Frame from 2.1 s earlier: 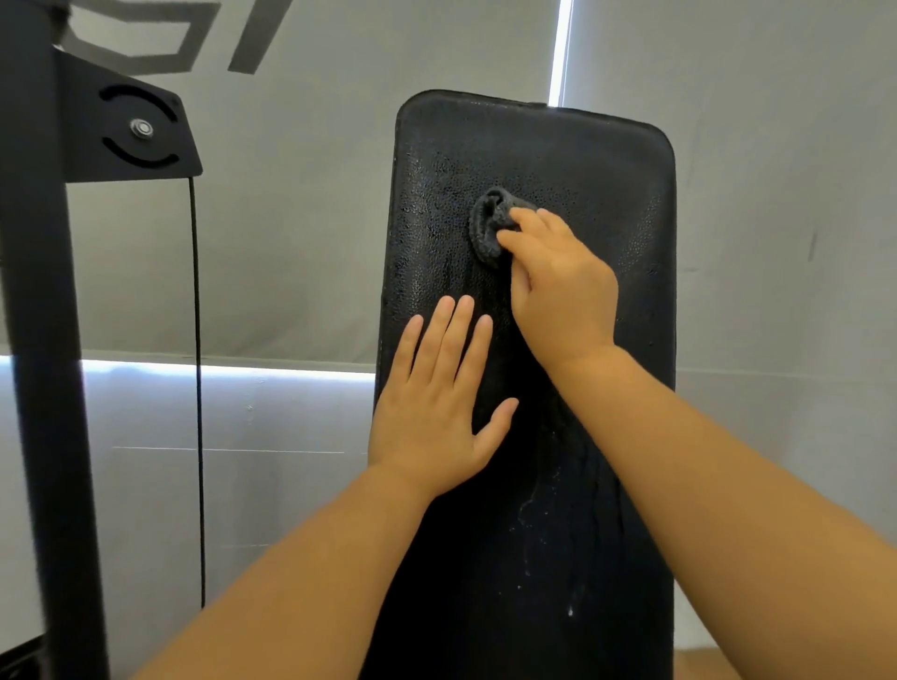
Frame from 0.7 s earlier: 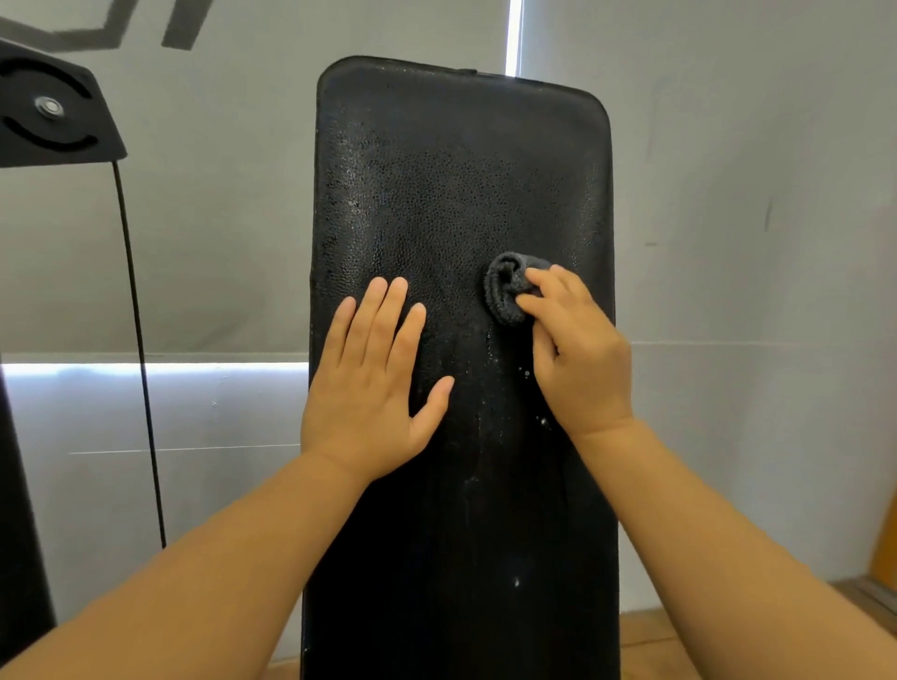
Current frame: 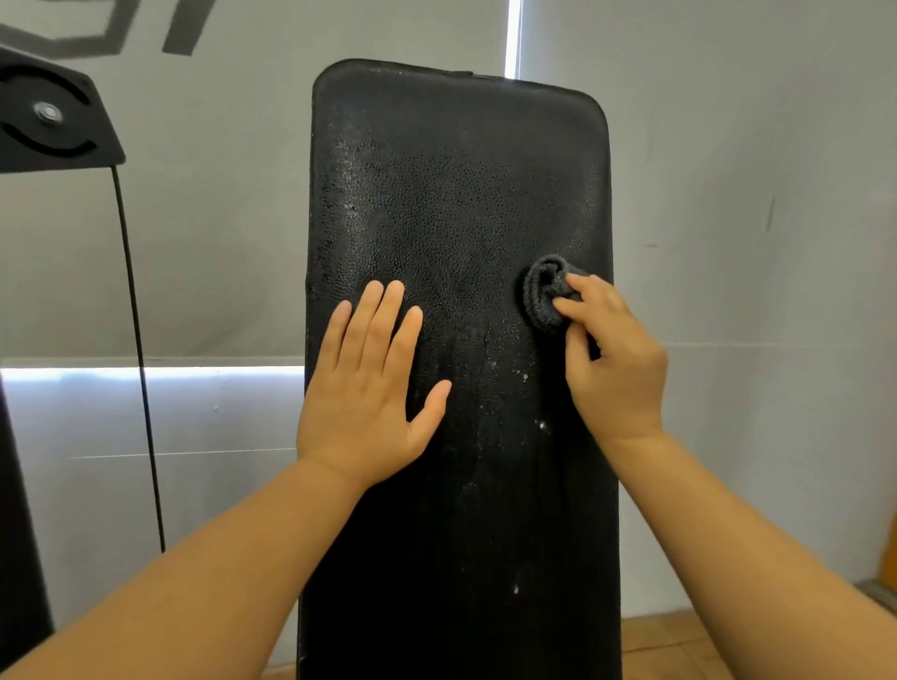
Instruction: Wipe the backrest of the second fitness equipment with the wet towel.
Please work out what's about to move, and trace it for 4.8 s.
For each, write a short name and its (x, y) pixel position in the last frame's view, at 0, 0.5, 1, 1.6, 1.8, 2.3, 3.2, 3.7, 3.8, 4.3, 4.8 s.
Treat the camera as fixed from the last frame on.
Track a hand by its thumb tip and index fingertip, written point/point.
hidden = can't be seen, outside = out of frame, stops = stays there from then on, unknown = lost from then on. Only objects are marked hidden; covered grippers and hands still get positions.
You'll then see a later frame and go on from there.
dark gray towel: (555, 293) (568, 252) (545, 264) (515, 322) (510, 298) (492, 328) (469, 317) (477, 319) (486, 328) (501, 346) (505, 306)
left hand: (440, 372)/(406, 303) (439, 370)/(406, 302) (441, 369)/(407, 301) (439, 370)/(409, 302) (438, 369)/(407, 301) (440, 369)/(409, 301) (439, 372)/(434, 300) (440, 371)/(462, 322) (442, 373)/(461, 325) (479, 355)/(483, 301) (480, 300)/(492, 295)
right hand: (581, 320)/(561, 303) (591, 282)/(572, 262) (575, 291)/(552, 277) (525, 324)/(521, 324) (519, 296)/(517, 295) (508, 332)/(498, 318) (468, 344)/(467, 308) (495, 348)/(503, 287) (491, 356)/(532, 289) (471, 385)/(543, 302) (460, 400)/(549, 297)

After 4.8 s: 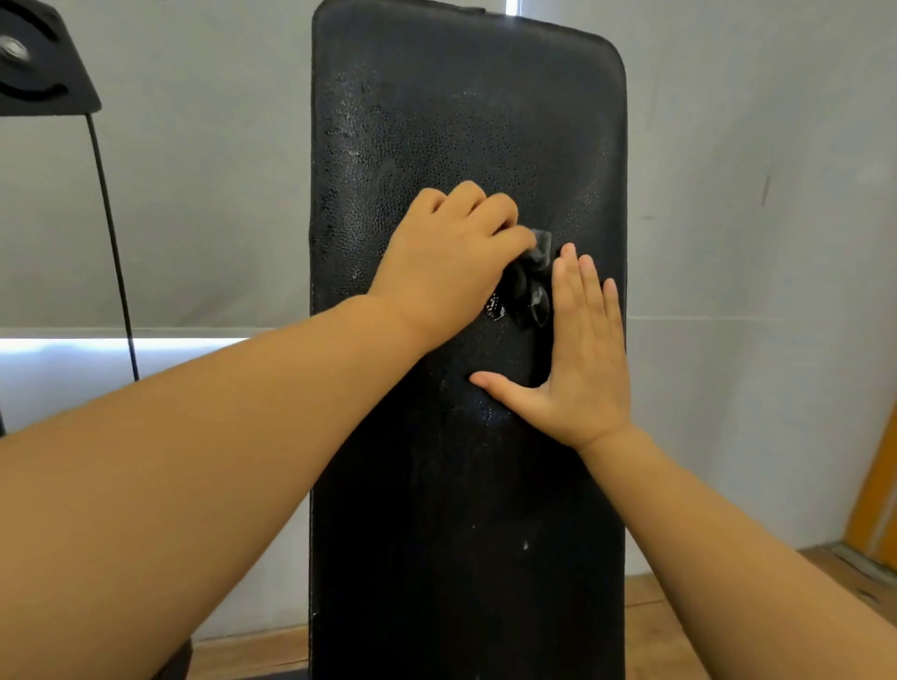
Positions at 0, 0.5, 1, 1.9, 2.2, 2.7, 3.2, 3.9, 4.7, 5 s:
dark gray towel: (519, 264) (502, 323) (482, 304) (475, 309) (469, 369) (469, 317) (463, 319) (436, 321) (402, 329) (413, 433)
left hand: (493, 256)/(504, 253) (475, 313)/(492, 311) (451, 299)/(475, 293) (450, 304)/(471, 294) (448, 363)/(466, 354) (444, 333)/(469, 312) (438, 334)/(465, 318) (403, 317)/(429, 306) (373, 340)/(401, 320) (385, 437)/(410, 421)
right hand: (470, 361)/(563, 256) (470, 367)/(560, 259) (539, 338)/(553, 263) (534, 325)/(552, 262) stops

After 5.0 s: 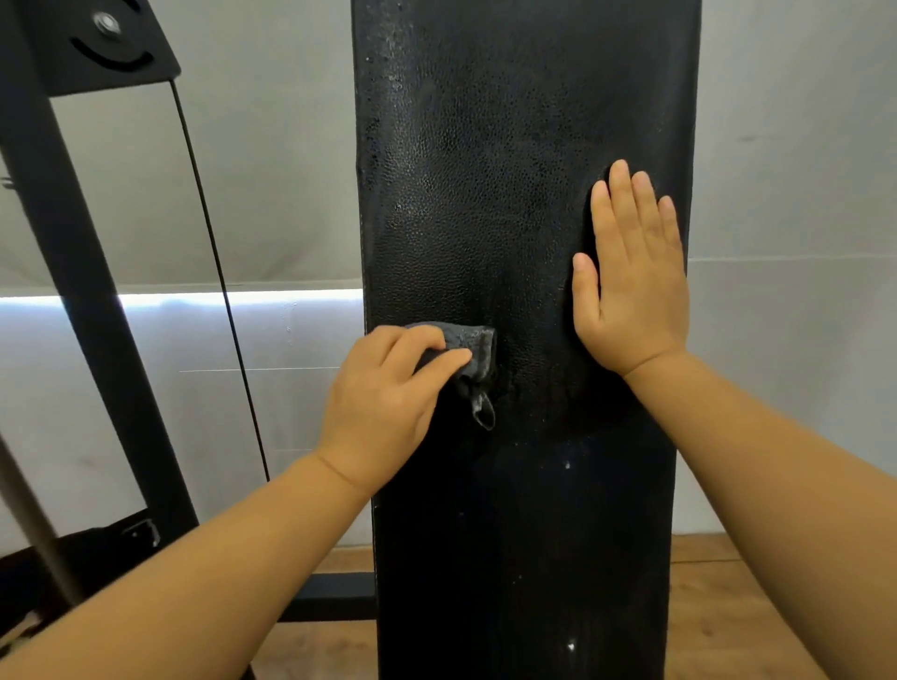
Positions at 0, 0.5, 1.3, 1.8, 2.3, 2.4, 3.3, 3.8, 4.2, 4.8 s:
dark gray towel: (457, 353) (499, 375) (537, 375) (542, 352) (500, 359) (497, 370) (435, 469) (459, 430) (507, 427) (526, 461)
left hand: (431, 356)/(454, 343) (480, 363)/(499, 364) (523, 366)/(535, 368) (526, 345)/(538, 347) (470, 357)/(495, 351) (471, 373)/(495, 364) (415, 468)/(440, 454) (439, 431)/(465, 422) (487, 420)/(503, 415) (505, 450)/(530, 443)
right hand: (581, 248)/(606, 178) (581, 248)/(604, 177) (583, 247)/(606, 178) (590, 244)/(604, 177) (586, 248)/(603, 180) (586, 250)/(605, 184) (573, 316)/(595, 252) stops

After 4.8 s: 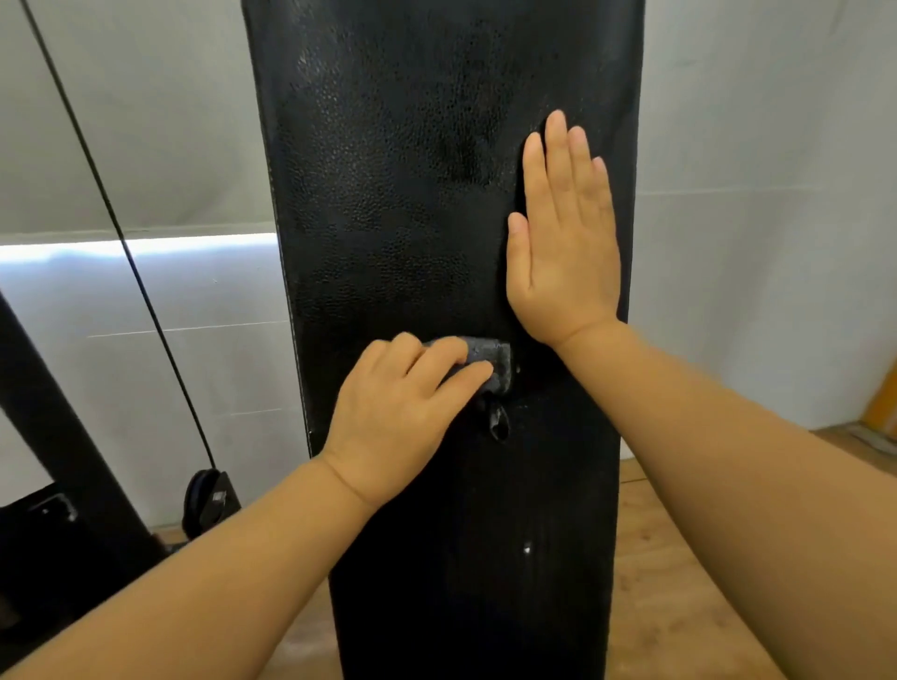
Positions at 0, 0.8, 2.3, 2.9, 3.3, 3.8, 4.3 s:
dark gray towel: (475, 366) (488, 345) (455, 387) (513, 352) (530, 387) (549, 406) (567, 384)
left hand: (452, 355)/(478, 347) (466, 336)/(487, 332) (413, 308)/(415, 235) (425, 319)/(409, 239) (426, 320)/(408, 243) (426, 322)/(410, 244) (429, 324)/(413, 247)
right hand: (521, 206)/(543, 132) (522, 208)/(544, 135) (474, 386)/(449, 351) (550, 356)/(528, 334) (546, 395)/(538, 372) (564, 415)/(552, 397) (583, 400)/(572, 378)

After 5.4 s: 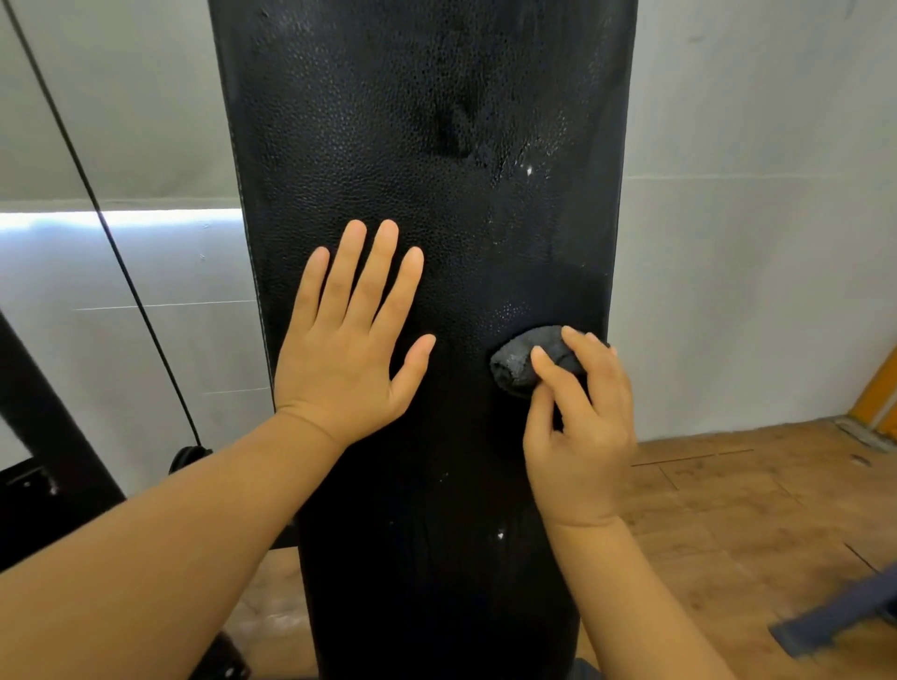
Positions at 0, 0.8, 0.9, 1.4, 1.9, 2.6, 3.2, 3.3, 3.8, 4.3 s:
dark gray towel: (540, 360) (518, 449) (510, 482) (488, 479) (466, 496) (413, 521) (382, 533) (379, 532) (352, 552) (343, 580)
left hand: (422, 321)/(404, 238) (428, 331)/(419, 252) (431, 337)/(425, 258) (437, 351)/(440, 271) (442, 357)/(445, 278) (445, 366)/(450, 284) (445, 366)/(450, 287) (445, 368)/(450, 287) (445, 369)/(453, 290) (448, 384)/(463, 307)
right hand: (556, 372)/(541, 350) (528, 462)/(512, 441) (517, 492)/(500, 473) (494, 484)/(478, 463) (469, 499)/(453, 476) (415, 525)/(402, 502) (382, 537)/(367, 517) (380, 535)/(365, 514) (352, 555)/(337, 540) (336, 588)/(324, 572)

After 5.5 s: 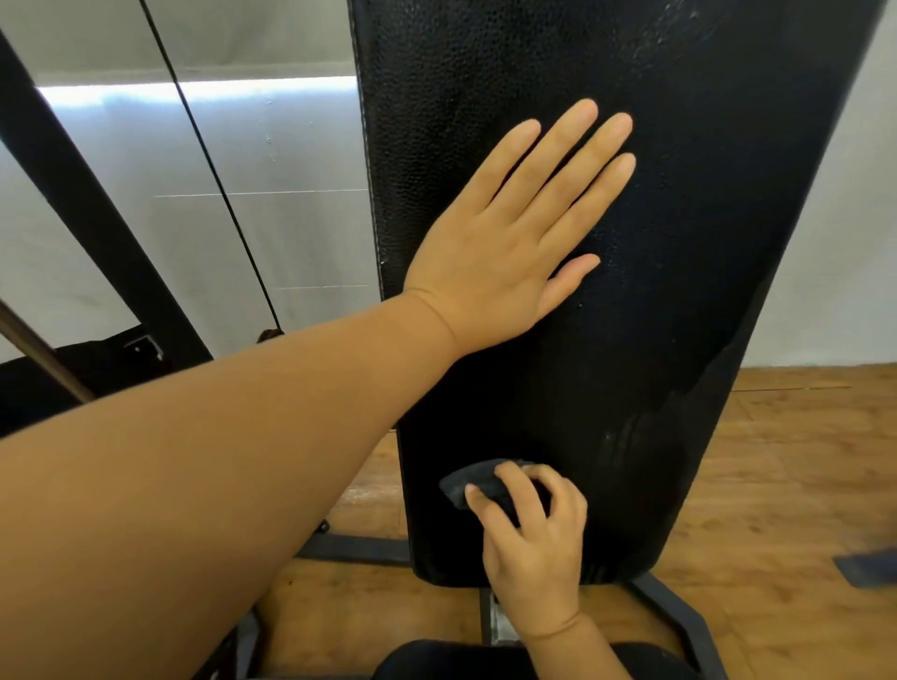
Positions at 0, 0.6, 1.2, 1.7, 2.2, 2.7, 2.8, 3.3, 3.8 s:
dark gray towel: (486, 485) (547, 483) (589, 476) (639, 451) (693, 422) (733, 364) (734, 343) (733, 358) (710, 406)
left hand: (593, 239)/(619, 134) (596, 254)/(617, 138) stops
right hand: (493, 490)/(473, 475) (550, 491)/(537, 472) (596, 485)/(576, 470) (648, 458)/(628, 450) (706, 430)/(688, 419) (749, 381)/(729, 366) (757, 364)/(732, 344) (757, 374)/(732, 361) (724, 422)/(697, 403)

